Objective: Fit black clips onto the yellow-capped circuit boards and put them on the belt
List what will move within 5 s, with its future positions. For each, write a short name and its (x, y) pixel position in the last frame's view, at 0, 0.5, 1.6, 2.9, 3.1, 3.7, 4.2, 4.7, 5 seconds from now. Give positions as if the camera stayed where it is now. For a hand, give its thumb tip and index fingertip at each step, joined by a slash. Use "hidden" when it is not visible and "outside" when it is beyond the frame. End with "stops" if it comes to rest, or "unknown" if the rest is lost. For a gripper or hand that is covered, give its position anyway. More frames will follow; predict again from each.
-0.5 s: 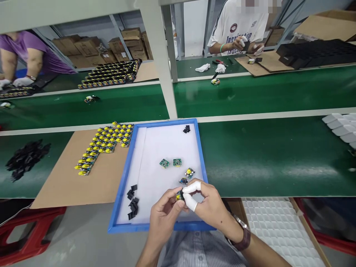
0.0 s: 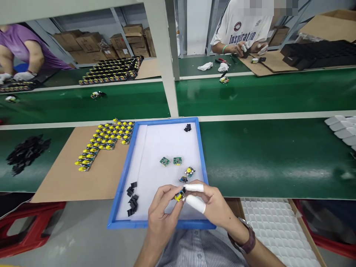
yellow-capped circuit board: (179, 196) (180, 199) (252, 146) stops
yellow-capped circuit board: (184, 179) (184, 179) (172, 219) (170, 196) (172, 196) (175, 200) (177, 203) (180, 201) (180, 199)
black clip: hidden hidden hidden (173, 197) (175, 195) (177, 202) (180, 204) (182, 194) (181, 192)
left hand: (180, 201)/(183, 188) (177, 202)/(182, 191) (172, 222)/(177, 216) (175, 206)/(169, 186) (177, 206)/(172, 186) (180, 209)/(176, 189) (183, 210)/(180, 189) (181, 205)/(180, 191) (179, 204)/(179, 189)
right hand: (187, 199)/(183, 190) (183, 205)/(179, 195) (166, 186)/(159, 184) (179, 197)/(172, 195) (182, 198)/(175, 196) (183, 204)/(176, 202) (180, 207)/(174, 203) (187, 197)/(181, 191) (185, 203)/(180, 190)

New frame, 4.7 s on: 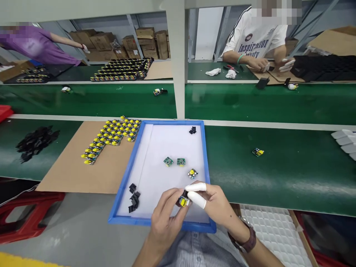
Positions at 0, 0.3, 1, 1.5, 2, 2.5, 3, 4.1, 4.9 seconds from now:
yellow-capped circuit board: (183, 201) (183, 199) (181, 196) (185, 194) (256, 156) (260, 161) stops
yellow-capped circuit board: (192, 174) (192, 174) (192, 174) (192, 174) (192, 174) (175, 198) (150, 240) (172, 195) (184, 196)
black clip: hidden hidden hidden hidden hidden hidden (136, 199) (181, 195) (187, 198)
left hand: (183, 205)/(184, 191) (181, 204)/(183, 188) (180, 200)/(181, 185) (183, 199)/(183, 182) (181, 187)/(181, 174) (179, 204)/(187, 197) (158, 243)/(162, 229) (173, 205)/(172, 188) (185, 205)/(183, 193)
right hand: (191, 197)/(185, 191) (188, 204)/(184, 190) (187, 201)/(183, 192) (195, 194)/(191, 185) (257, 154)/(261, 148) (176, 179)/(168, 174) (142, 190)/(141, 197) (187, 198)/(180, 196) (192, 201)/(185, 198)

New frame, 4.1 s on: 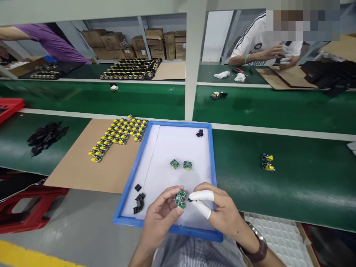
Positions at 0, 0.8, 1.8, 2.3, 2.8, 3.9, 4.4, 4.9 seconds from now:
yellow-capped circuit board: (181, 199) (193, 200) (191, 204) (190, 201) (253, 170) (263, 164) stops
yellow-capped circuit board: (175, 164) (175, 164) (175, 164) (175, 164) (175, 164) (167, 232) (147, 208) (181, 203)
black clip: (138, 188) (138, 188) (138, 188) (138, 188) (138, 188) (132, 196) (165, 183) (188, 197)
left hand: (181, 208)/(180, 191) (193, 210)/(191, 197) (187, 209)/(192, 196) (187, 206)/(191, 194) (185, 192)/(186, 180) (178, 238)/(180, 221) (144, 212)/(151, 195) (188, 210)/(183, 187)
right hand: (196, 203)/(190, 200) (201, 206)/(194, 203) (195, 211)/(191, 195) (193, 211)/(189, 199) (255, 172)/(252, 167) (134, 193)/(139, 196) (169, 183)/(166, 180) (192, 199)/(191, 194)

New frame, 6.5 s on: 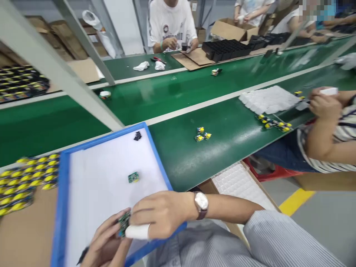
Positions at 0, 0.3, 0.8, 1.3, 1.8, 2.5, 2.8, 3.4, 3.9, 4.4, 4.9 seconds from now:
yellow-capped circuit board: (123, 223) (129, 227) (133, 229) (137, 229) (140, 230) (150, 228) (148, 227) (148, 225) (166, 189) (194, 151) (212, 126)
yellow-capped circuit board: (133, 177) (133, 177) (133, 177) (133, 177) (133, 177) (133, 177) (133, 177) (133, 177) (133, 177) (133, 183) (154, 241)
black clip: (132, 225) (133, 223) (133, 229) (134, 230) (137, 228) (144, 224) (146, 223) (142, 226) hidden hidden hidden
right hand: (140, 228)/(135, 234) (142, 222)/(135, 224) (147, 228)/(135, 233) (147, 228)/(132, 235) (149, 229)/(139, 238) (153, 219)/(147, 216) (156, 230)/(145, 219) (150, 230)/(139, 230) (171, 188)/(166, 186) (195, 141)/(193, 136) (126, 217)/(111, 221)

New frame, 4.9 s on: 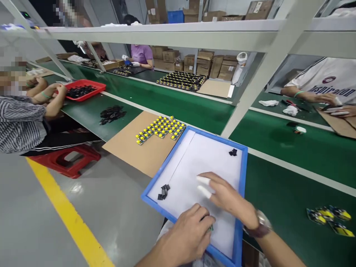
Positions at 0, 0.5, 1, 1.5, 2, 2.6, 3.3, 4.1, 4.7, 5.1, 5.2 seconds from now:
yellow-capped circuit board: (210, 226) (189, 220) (185, 201) (208, 197) (216, 201) (216, 205) (216, 203) (217, 203) (238, 196) (304, 205) (312, 206)
black clip: hidden (166, 190) (193, 181) (212, 198) (216, 201) (213, 208) (213, 204) (213, 202) hidden hidden hidden
left hand: (208, 232)/(217, 227) (190, 230)/(200, 216) (187, 210)/(189, 196) (204, 206)/(204, 191) (208, 210)/(212, 197) (207, 213)/(214, 204) (207, 211)/(214, 199) (206, 206)/(220, 198) (221, 211)/(229, 195) (215, 215)/(225, 204) (211, 216)/(220, 205)
right hand: (204, 188)/(197, 180) (173, 188)/(166, 191) (195, 182)/(190, 180) (216, 202)/(214, 196) (219, 205)/(217, 204) (218, 210)/(216, 210) (215, 206)/(213, 202) (216, 211)/(209, 203) (241, 204)/(240, 195) (297, 198)/(304, 191) (305, 198)/(308, 193)

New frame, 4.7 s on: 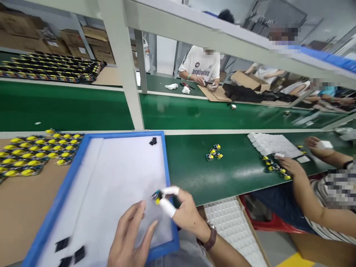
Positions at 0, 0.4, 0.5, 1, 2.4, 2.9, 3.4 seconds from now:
yellow-capped circuit board: (157, 197) (205, 161) (208, 159) hidden hidden hidden hidden
strip of yellow-capped circuit boards: (8, 159) (8, 159) (8, 159) (8, 159) outside outside (90, 206)
left hand: (148, 225)/(144, 207) (145, 234)/(147, 217) (141, 240)/(144, 222) outside/(55, 262) outside outside (81, 223)/(78, 216)
right hand: (166, 199)/(164, 191) (202, 159)/(203, 151) (205, 156)/(206, 151) (138, 215)/(132, 207) (96, 250)/(94, 254) unknown

